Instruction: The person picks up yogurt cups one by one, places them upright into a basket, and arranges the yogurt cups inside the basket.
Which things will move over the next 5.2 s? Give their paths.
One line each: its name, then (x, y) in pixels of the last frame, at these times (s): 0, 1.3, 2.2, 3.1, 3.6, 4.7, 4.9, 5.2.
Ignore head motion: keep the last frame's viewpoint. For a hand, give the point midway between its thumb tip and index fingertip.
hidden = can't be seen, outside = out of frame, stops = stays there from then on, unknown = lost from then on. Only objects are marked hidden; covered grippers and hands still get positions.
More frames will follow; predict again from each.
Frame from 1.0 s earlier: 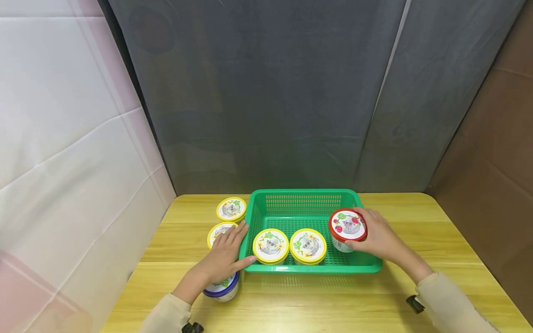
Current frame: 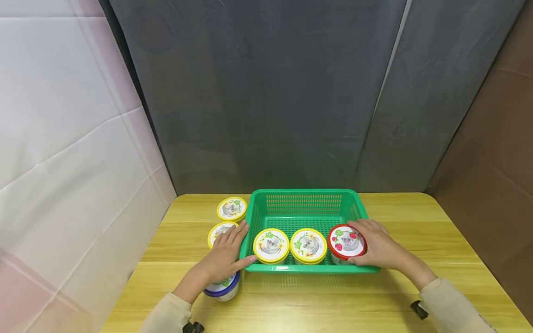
left hand: (241, 239) (241, 239) (241, 239) (239, 238) (220, 244) (212, 272) stops

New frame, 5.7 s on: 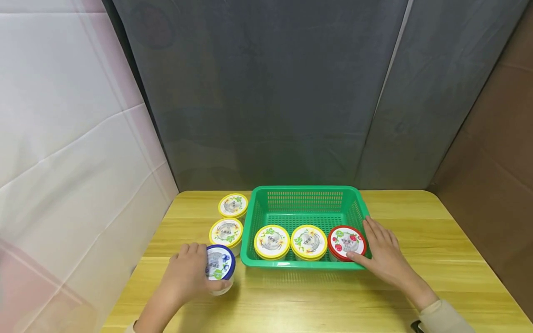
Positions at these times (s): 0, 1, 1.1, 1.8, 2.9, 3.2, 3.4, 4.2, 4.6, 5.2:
yogurt cup with blue lid: (218, 266) (228, 229) (231, 225) (253, 203) (269, 199) (274, 202) (275, 205) (274, 208) stops
left hand: (207, 266) (218, 224) (221, 221) (242, 200) (259, 195) (262, 200) (264, 203) (264, 205) stops

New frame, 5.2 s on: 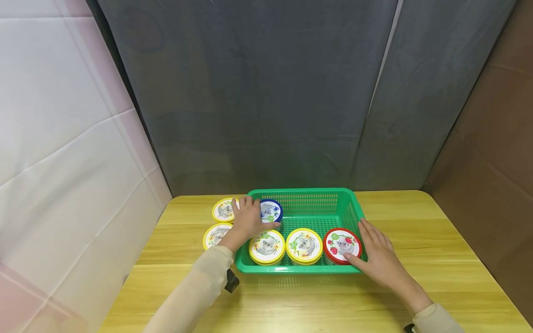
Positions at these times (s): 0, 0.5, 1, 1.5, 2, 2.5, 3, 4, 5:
left hand: (258, 211) (258, 212) (258, 212) (255, 209) (230, 203) (214, 215) (208, 225) (212, 235) (210, 234)

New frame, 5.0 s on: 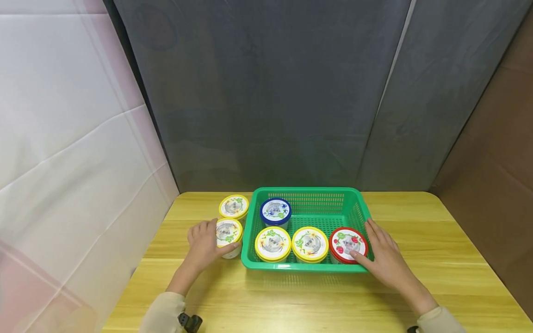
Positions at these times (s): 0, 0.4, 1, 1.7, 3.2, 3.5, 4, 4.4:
yogurt cup with yellow lid: (227, 235) (226, 231) (226, 229) (221, 218) (249, 190) (258, 189) (269, 186) hidden
left hand: (217, 231) (215, 227) (213, 225) (209, 214) (237, 187) (246, 185) (257, 183) unknown

